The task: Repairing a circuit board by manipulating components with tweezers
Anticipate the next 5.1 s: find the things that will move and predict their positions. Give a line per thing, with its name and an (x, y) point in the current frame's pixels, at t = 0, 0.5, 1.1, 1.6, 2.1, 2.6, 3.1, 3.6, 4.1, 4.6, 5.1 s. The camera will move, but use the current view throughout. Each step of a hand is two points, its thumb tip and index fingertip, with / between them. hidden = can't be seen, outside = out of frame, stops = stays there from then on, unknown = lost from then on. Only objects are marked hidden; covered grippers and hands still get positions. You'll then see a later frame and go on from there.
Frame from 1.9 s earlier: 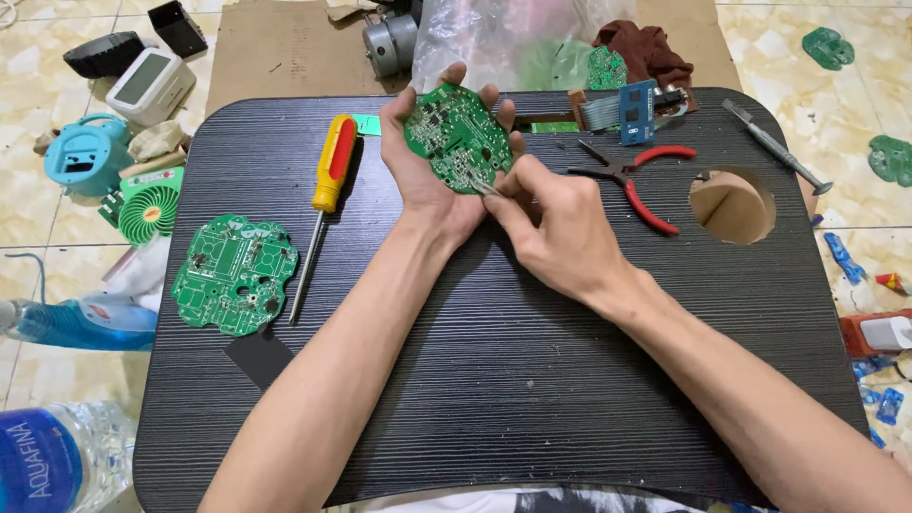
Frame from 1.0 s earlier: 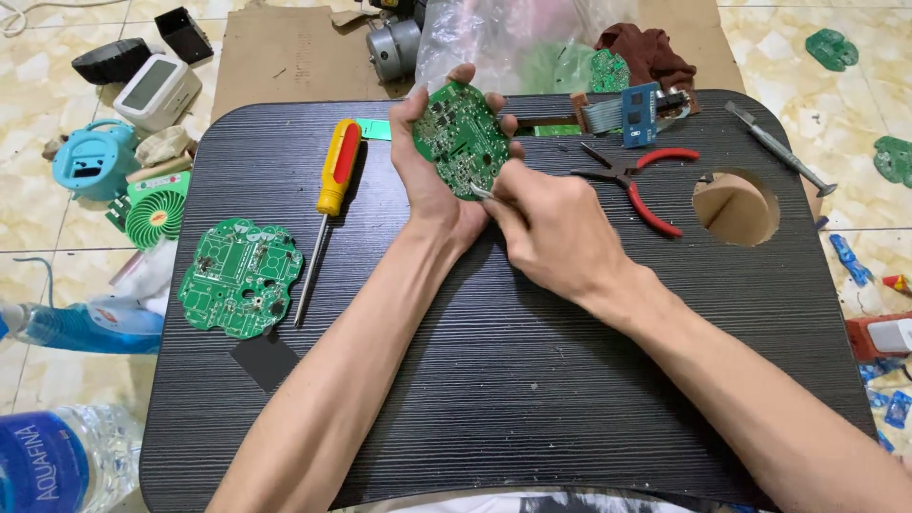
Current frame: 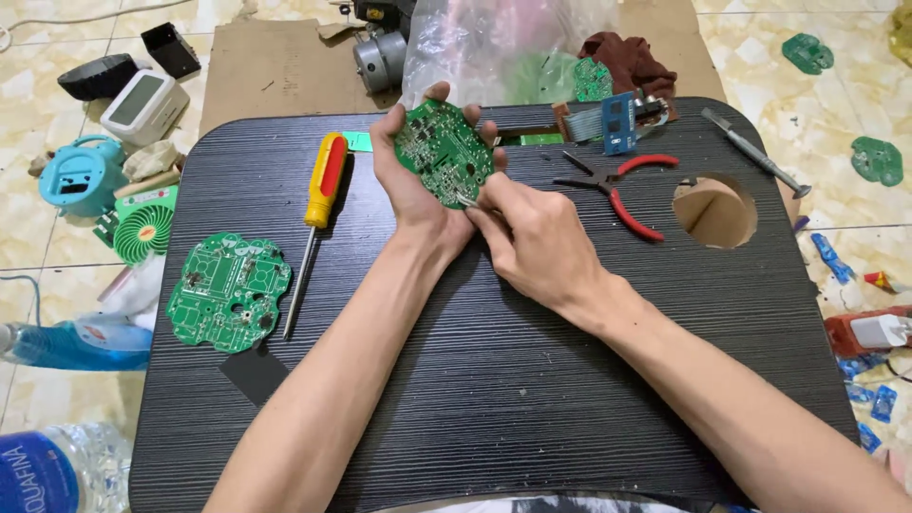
metal tweezers: (473, 205) (476, 207) (494, 187) (489, 194) (477, 198) (477, 209) (481, 208) (477, 204) (478, 205) (479, 203) (483, 196)
left hand: (401, 111)/(442, 92) (402, 116)/(444, 97) (398, 104)/(462, 91) stops
right hand: (475, 211)/(488, 218) (475, 212)/(495, 220) (485, 202)/(480, 187) (479, 198)/(504, 216) (481, 206)/(496, 205) (475, 220)/(490, 213) (471, 226)/(484, 224) (470, 211)/(488, 214) (490, 215)/(483, 205) (496, 214)/(503, 216) (495, 208)/(508, 214)

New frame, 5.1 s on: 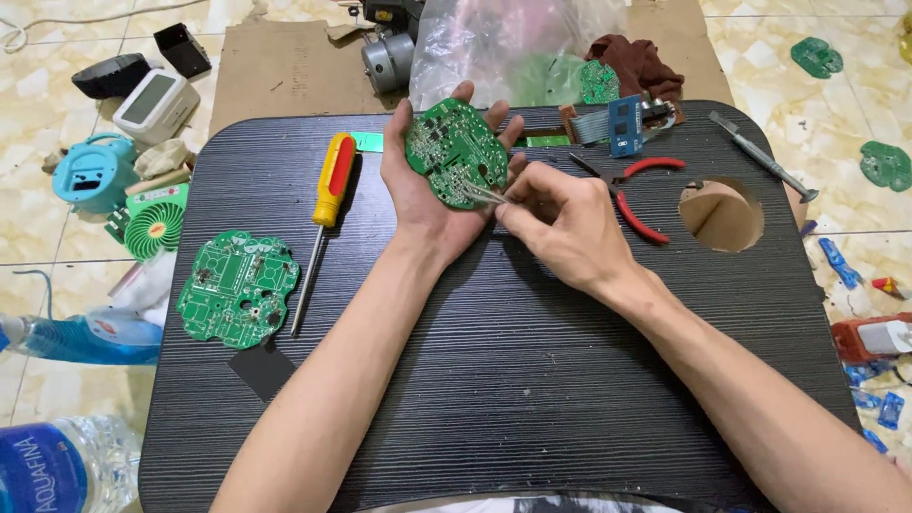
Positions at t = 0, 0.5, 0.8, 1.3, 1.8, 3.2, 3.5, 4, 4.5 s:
left hand: (408, 103)/(468, 90) (403, 100)/(465, 88) (405, 102)/(465, 91) (413, 108)/(466, 91) (409, 109)/(462, 92) (411, 113)/(465, 96) (406, 114)/(458, 95) (404, 122)/(446, 95) (402, 119)/(443, 94)
right hand: (502, 209)/(515, 215) (508, 213)/(520, 220) (505, 214)/(520, 219) (506, 214)/(517, 216) (490, 213)/(508, 225) (490, 214)/(507, 226) (491, 215)/(505, 230) (490, 215)/(510, 235) (489, 216)/(512, 236)

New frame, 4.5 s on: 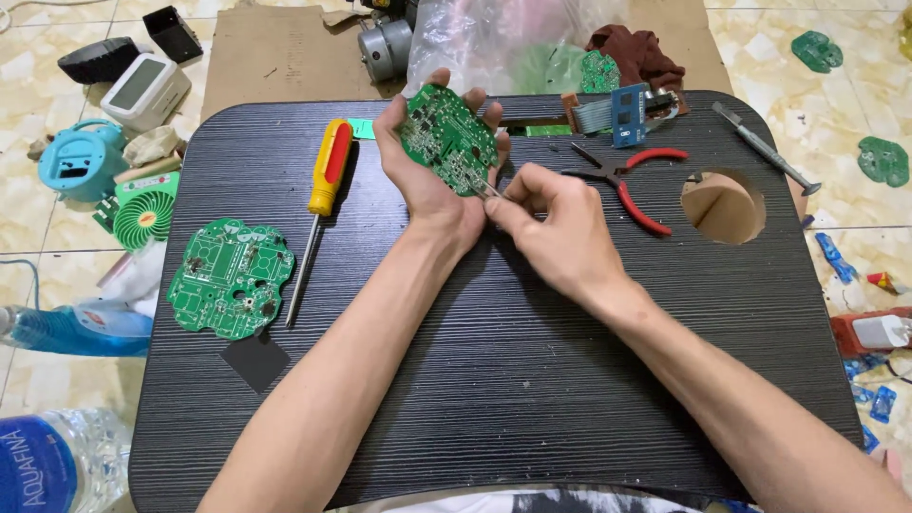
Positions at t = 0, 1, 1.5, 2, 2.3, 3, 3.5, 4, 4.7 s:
metal tweezers: (489, 191) (483, 189) (481, 191) (479, 192) (477, 190) (478, 186) (484, 178) (487, 171) (483, 183)
right hand: (490, 202)/(513, 222) (481, 195)/(504, 214) (482, 197)/(501, 216) (478, 198)/(503, 220) (480, 193)/(501, 217) (478, 197)/(501, 219) (478, 189)/(497, 210) (492, 181)/(495, 211) (481, 189)/(489, 211)

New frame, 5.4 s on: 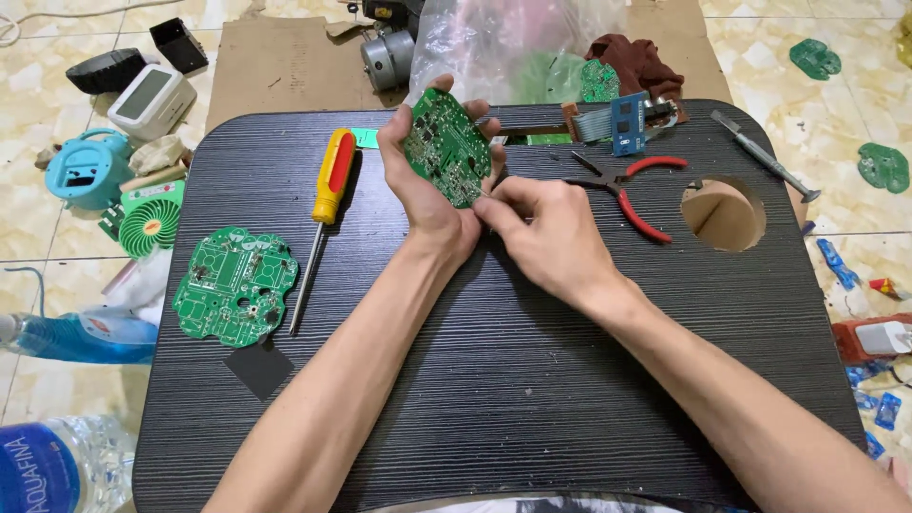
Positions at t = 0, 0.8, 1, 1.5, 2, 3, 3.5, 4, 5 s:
metal tweezers: (480, 198) (477, 195) (476, 192) (479, 190) (482, 188) (478, 180) (475, 180) (474, 186) (479, 199)
right hand: (479, 201)/(488, 224) (472, 198)/(486, 219) (473, 194)/(473, 215) (474, 191)/(488, 206) (473, 193)/(489, 220) (488, 191)/(490, 190) (487, 185)/(488, 199) (485, 199)/(491, 203) (486, 204)/(488, 210)

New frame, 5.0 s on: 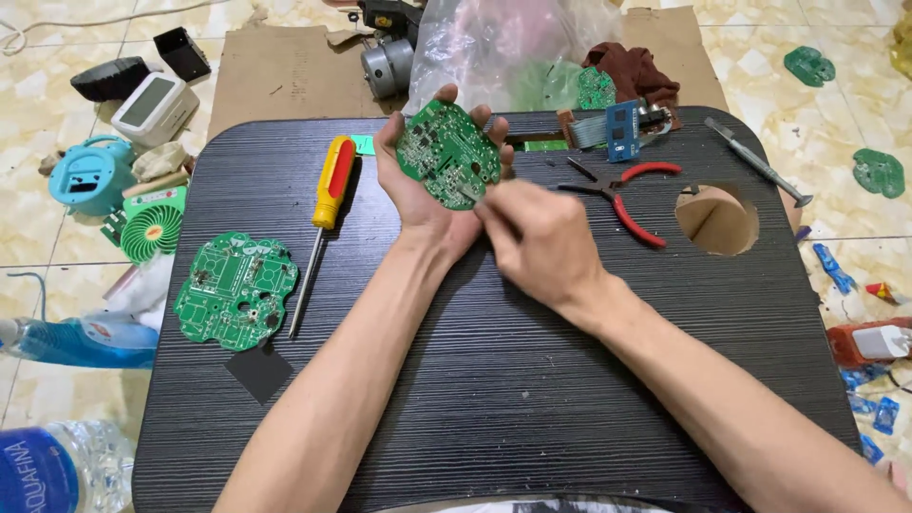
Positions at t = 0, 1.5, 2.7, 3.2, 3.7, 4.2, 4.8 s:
metal tweezers: (476, 202) (530, 163) (515, 163) (528, 201) (524, 206) (516, 201) (508, 199)
left hand: (400, 116)/(449, 95) (377, 113)/(447, 83) (404, 121)/(467, 87) (403, 114)/(466, 89) (390, 110)/(460, 85) (405, 113)/(463, 82) (407, 115)/(460, 84)
right hand: (483, 208)/(485, 213) (513, 163)/(528, 170) (521, 174)/(516, 180) (520, 163)/(528, 191) (505, 187)/(522, 200) (502, 186)/(528, 202) (494, 183)/(519, 203)

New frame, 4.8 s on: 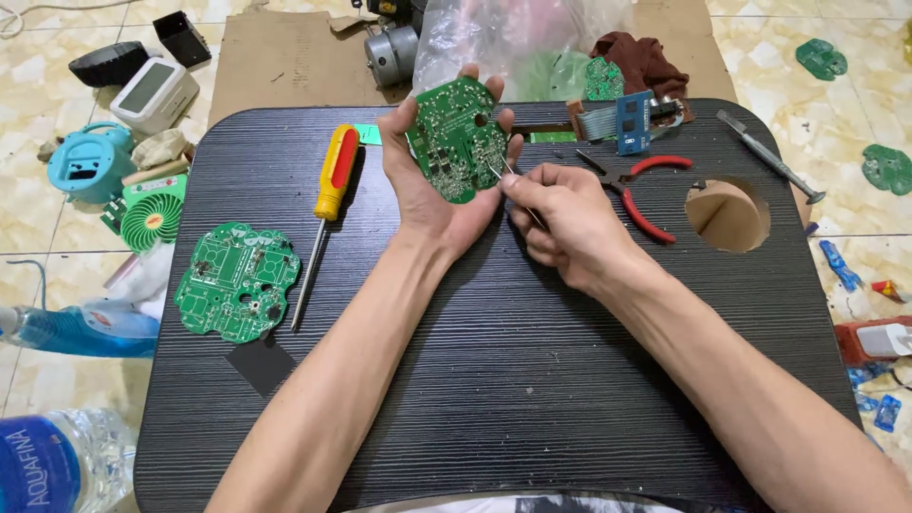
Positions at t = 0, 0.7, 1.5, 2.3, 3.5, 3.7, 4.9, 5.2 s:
metal tweezers: (516, 192) (502, 177) (504, 175) (513, 190) (512, 185) (505, 177) (515, 188) (523, 194)
right hand: (502, 175)/(527, 196) (500, 171)/(519, 199) (501, 168)/(526, 191) (498, 168)/(512, 183) (500, 162)/(522, 187) stops

